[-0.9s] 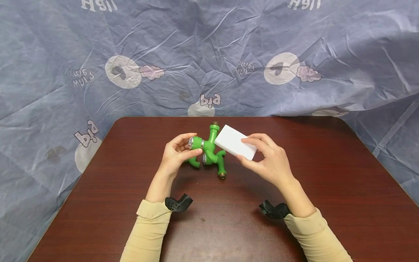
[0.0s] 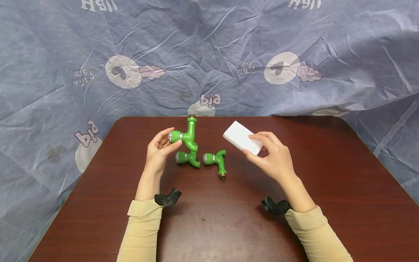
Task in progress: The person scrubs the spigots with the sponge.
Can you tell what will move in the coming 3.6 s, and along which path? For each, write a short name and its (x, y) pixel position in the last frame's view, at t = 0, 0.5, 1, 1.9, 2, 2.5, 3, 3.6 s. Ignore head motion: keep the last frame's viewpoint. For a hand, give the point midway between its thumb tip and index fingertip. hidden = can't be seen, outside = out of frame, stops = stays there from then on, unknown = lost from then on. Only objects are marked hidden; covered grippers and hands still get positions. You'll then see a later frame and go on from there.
green spigot: (188, 137) (178, 139) (170, 144) (169, 151) stops
white rectangular sponge: (243, 138) (246, 140) (248, 143) (249, 147) (249, 147) (250, 149) stops
left hand: (182, 136) (171, 136) (164, 141) (163, 147) (164, 148) (165, 148) (163, 150) (159, 148)
right hand: (252, 146) (254, 145) (256, 147) (256, 151) stops

